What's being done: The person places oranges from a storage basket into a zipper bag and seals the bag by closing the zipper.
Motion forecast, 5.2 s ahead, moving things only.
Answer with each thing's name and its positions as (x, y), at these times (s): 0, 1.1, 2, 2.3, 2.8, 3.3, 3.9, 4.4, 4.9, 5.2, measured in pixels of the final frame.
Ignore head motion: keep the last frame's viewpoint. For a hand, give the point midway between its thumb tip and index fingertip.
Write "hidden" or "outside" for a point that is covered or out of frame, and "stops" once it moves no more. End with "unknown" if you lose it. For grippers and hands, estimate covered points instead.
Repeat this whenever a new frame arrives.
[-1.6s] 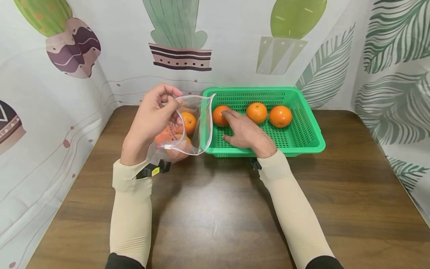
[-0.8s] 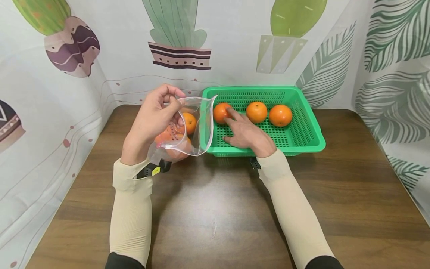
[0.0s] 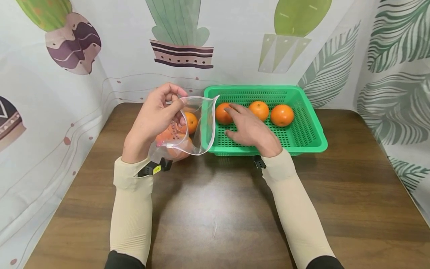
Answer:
orange: (224, 114) hidden (226, 114) (226, 117) (229, 125) (231, 132) (231, 130) (231, 126) stops

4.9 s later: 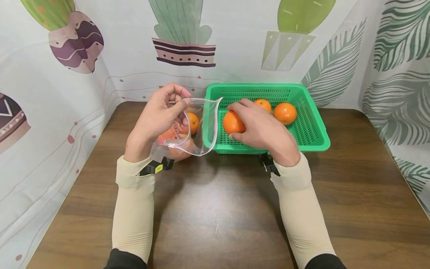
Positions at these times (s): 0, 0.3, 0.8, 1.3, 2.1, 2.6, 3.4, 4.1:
orange: (234, 123) (235, 123) (229, 121) (219, 120) (204, 122) (199, 126) (192, 128) (190, 125)
right hand: (230, 124) (230, 124) (224, 123) (213, 122) (200, 123) (196, 126) (193, 127) (202, 121)

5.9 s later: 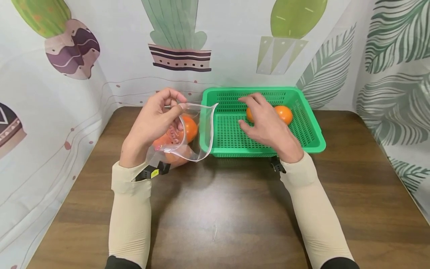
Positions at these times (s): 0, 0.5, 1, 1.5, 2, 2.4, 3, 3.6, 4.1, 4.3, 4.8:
orange: (257, 114) (257, 114) (257, 114) (256, 112) (257, 114) (257, 114) (257, 118) (256, 122) (257, 133) stops
right hand: (242, 110) (249, 110) (254, 113) (255, 119) (256, 119) (256, 120) (254, 121) (251, 124) (253, 135) stops

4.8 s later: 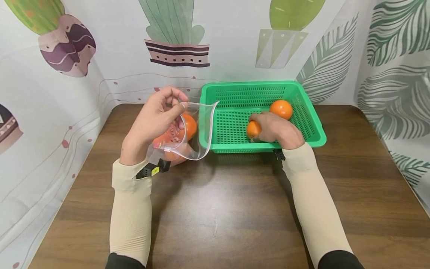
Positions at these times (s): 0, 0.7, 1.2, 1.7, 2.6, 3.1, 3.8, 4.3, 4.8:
orange: (256, 129) (256, 128) (256, 127) (256, 127) (253, 125) (250, 125) (246, 124) (243, 124) (237, 124)
right hand: (252, 132) (252, 130) (252, 129) (252, 128) (249, 126) (246, 126) (242, 127) (238, 126) (232, 126)

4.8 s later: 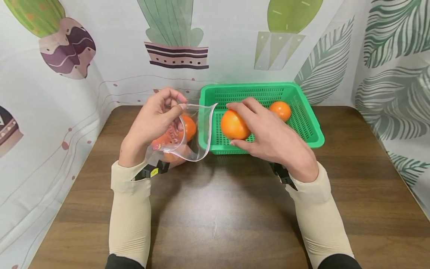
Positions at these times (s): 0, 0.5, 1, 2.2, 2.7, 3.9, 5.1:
orange: (235, 125) (225, 125) (214, 128) (198, 127) (199, 132) (199, 136) (199, 136)
left hand: (186, 105) (186, 105) (185, 104) (183, 102) (184, 102) (179, 101) (176, 98)
right hand: (230, 127) (221, 127) (209, 129) (194, 129) (194, 127) (234, 104) (270, 99)

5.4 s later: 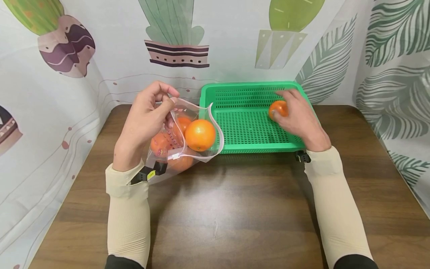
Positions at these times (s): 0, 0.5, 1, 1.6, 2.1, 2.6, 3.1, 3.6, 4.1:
orange: (280, 111) (279, 112) (279, 114) (278, 125) (277, 124) (277, 121) (274, 118) (270, 118) (262, 120)
right hand: (278, 101) (278, 108) (279, 112) (277, 125) (275, 126) (273, 121) (270, 118) (265, 119) (257, 121)

